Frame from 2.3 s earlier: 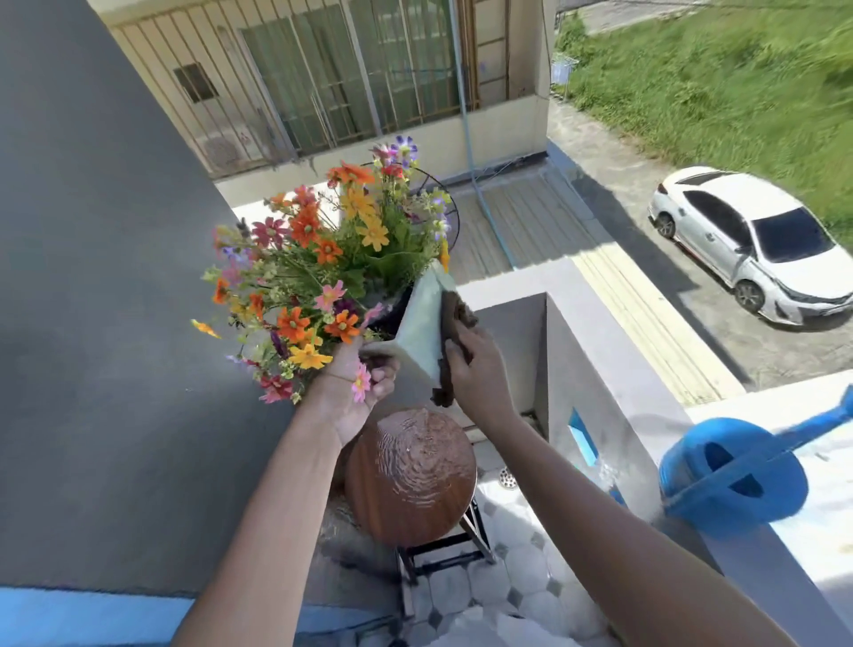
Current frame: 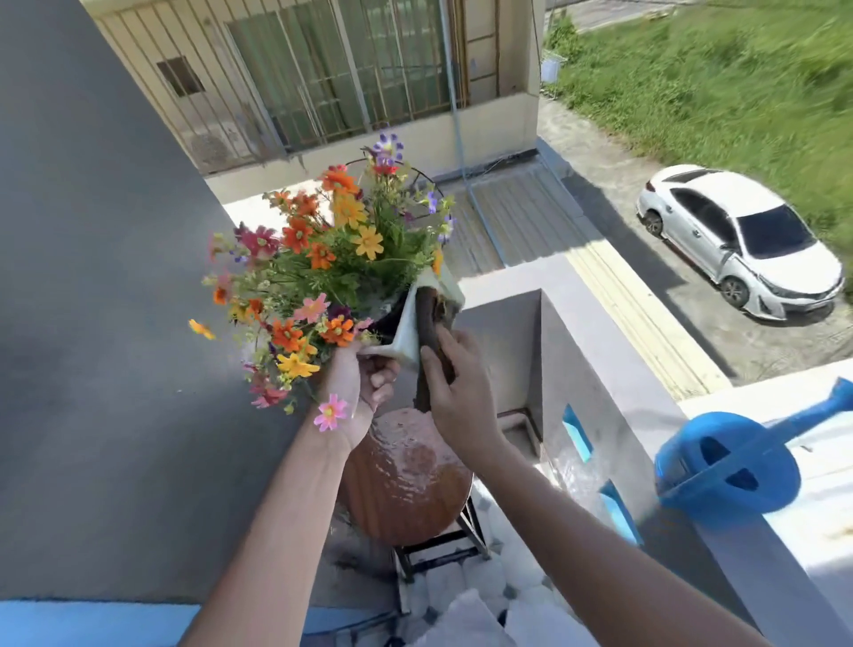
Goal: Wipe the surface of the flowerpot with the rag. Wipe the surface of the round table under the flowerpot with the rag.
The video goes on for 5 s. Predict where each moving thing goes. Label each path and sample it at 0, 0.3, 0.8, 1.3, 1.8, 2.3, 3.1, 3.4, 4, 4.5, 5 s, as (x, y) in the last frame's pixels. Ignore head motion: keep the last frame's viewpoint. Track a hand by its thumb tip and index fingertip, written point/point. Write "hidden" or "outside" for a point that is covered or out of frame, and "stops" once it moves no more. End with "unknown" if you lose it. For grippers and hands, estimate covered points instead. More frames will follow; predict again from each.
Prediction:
white flowerpot with colorful flowers: (360, 291) (361, 297) (376, 305) (378, 304) (375, 288) (383, 279) (374, 275) (379, 288) (364, 316) (335, 322) (322, 332)
dark brown rag: (428, 334) (431, 341) (491, 323) (476, 342) (440, 367) (434, 368) (426, 351) (474, 299) (448, 325) (440, 320) (386, 369)
left hand: (363, 342)/(385, 357) (352, 351)/(377, 375) unknown
right hand: (428, 350)/(422, 332) (442, 297)/(432, 294) (447, 276)/(451, 289) (451, 298)/(453, 302) (427, 316)/(431, 328) (431, 321)/(448, 338) (435, 287)/(444, 279) (482, 269)/(469, 288) (445, 285)/(442, 287) (437, 286)/(424, 288) (383, 349)/(386, 329)

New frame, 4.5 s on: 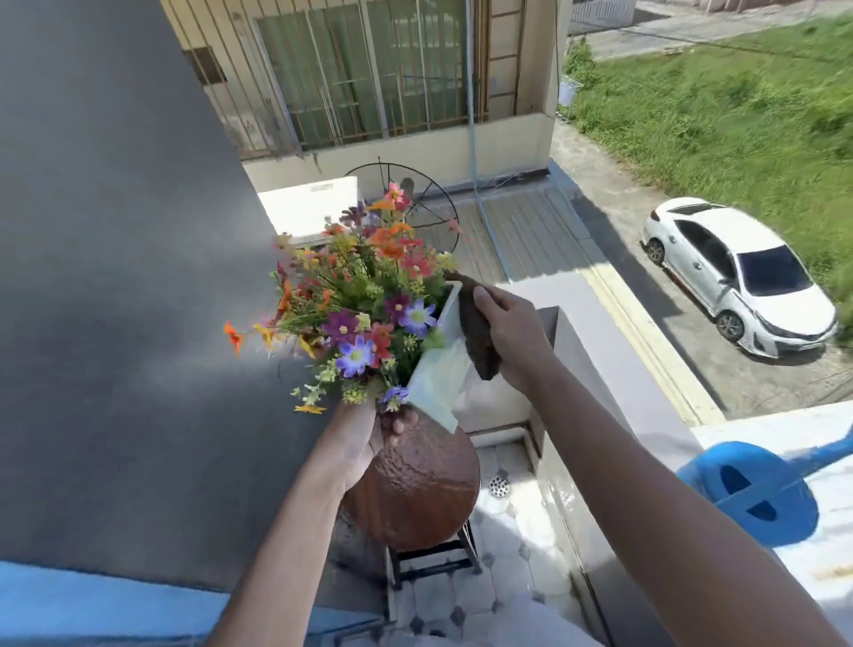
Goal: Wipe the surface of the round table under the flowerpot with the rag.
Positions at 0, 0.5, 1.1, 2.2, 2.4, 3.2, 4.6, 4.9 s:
white flowerpot with colorful flowers: (376, 320) (356, 329) (349, 324) (339, 336) (341, 335) (343, 342) (351, 362) (352, 357)
dark brown rag: (476, 327) (417, 371) (395, 469) (405, 465) (350, 514) (367, 431) (443, 463) (429, 465)
left hand: (385, 382)/(411, 395) (369, 392)/(386, 398) (365, 374)/(382, 370) (354, 373)/(373, 368) (354, 372)/(371, 366) (354, 375)/(370, 369) (356, 406)/(373, 399) (359, 393)/(376, 390)
right hand: (476, 293)/(463, 294) (416, 350)/(419, 331) (405, 481)/(389, 460) (419, 475)/(409, 465) (372, 524)/(357, 513) (376, 450)/(369, 437) (456, 484)/(448, 467) (442, 483)/(433, 468)

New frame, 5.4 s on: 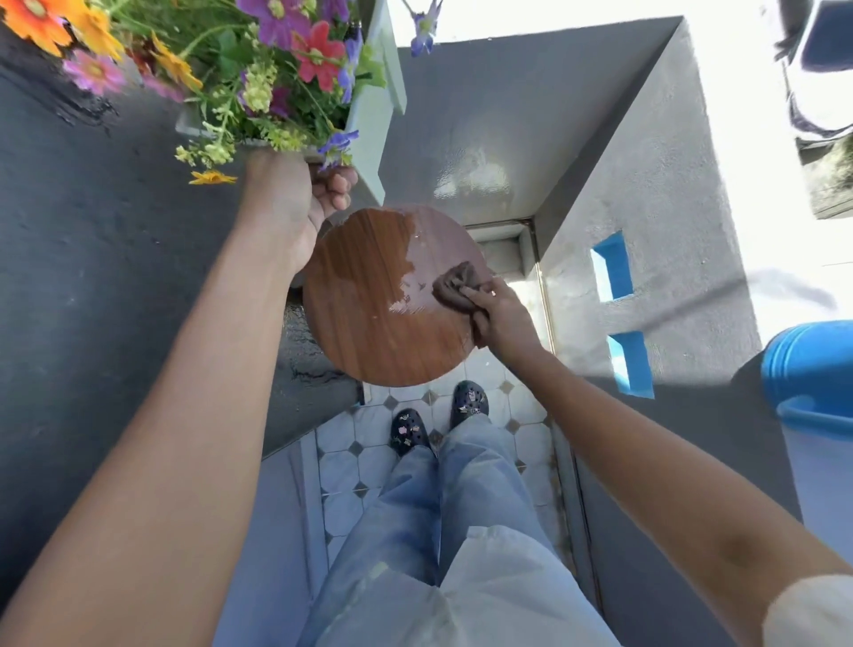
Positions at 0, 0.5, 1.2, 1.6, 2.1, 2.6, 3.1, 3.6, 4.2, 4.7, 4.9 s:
white flowerpot with colorful flowers: (277, 69) (287, 70) (269, 51) (272, 43) (264, 36) (262, 31) (265, 62) (293, 113) (331, 223) (378, 257) (377, 260)
dark brown rag: (457, 288) (433, 298) (465, 263) (409, 352) (361, 358) (317, 288) (342, 232) (437, 236) (473, 306) (521, 382) (562, 382)
left hand: (305, 156)/(342, 150) (311, 158)/(348, 154) (296, 138)/(332, 127) (296, 125)/(332, 114) (287, 118)/(324, 101) (289, 110)/(324, 91) (286, 147)/(323, 136) (314, 228)/(345, 211) (371, 326)/(395, 315) (432, 346)/(438, 325) (442, 354)/(446, 331)
right hand: (474, 312)/(462, 294) (462, 290)/(463, 271) (474, 290)/(469, 272) (427, 373)/(413, 357) (384, 380)/(366, 367) (342, 312)/(322, 292) (355, 264)/(344, 244) (444, 268)/(439, 247) (481, 338)/(476, 317) (538, 377)/(510, 375) (565, 387)/(555, 370)

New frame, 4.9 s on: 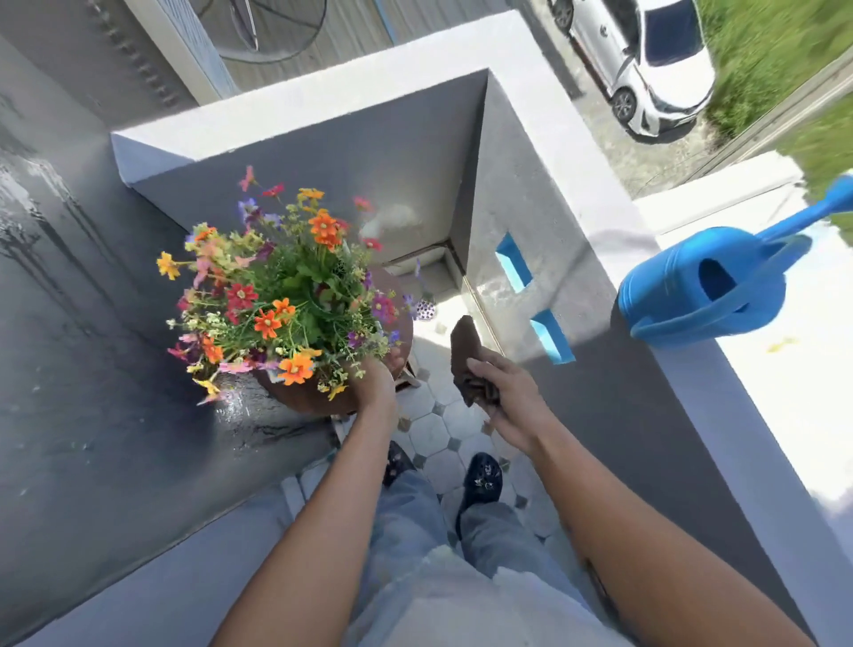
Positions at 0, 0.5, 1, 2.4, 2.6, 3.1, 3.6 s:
dark brown rag: (469, 360) (849, 274) outside (485, 356) (479, 353) (465, 348) (446, 354)
blue watering can: (706, 287) (706, 287) (786, 283) (458, 351) (457, 354) stops
left hand: (371, 366)/(372, 348) (720, 239)/(732, 260) (812, 238)/(806, 258) (447, 338)/(448, 345) (447, 347)/(449, 352) (463, 353)/(460, 347) (433, 355)/(440, 359)
right hand: (470, 363)/(463, 353) outside outside (494, 360)/(492, 352) (486, 351)/(484, 352) (460, 331)/(463, 343) (452, 337)/(451, 336)

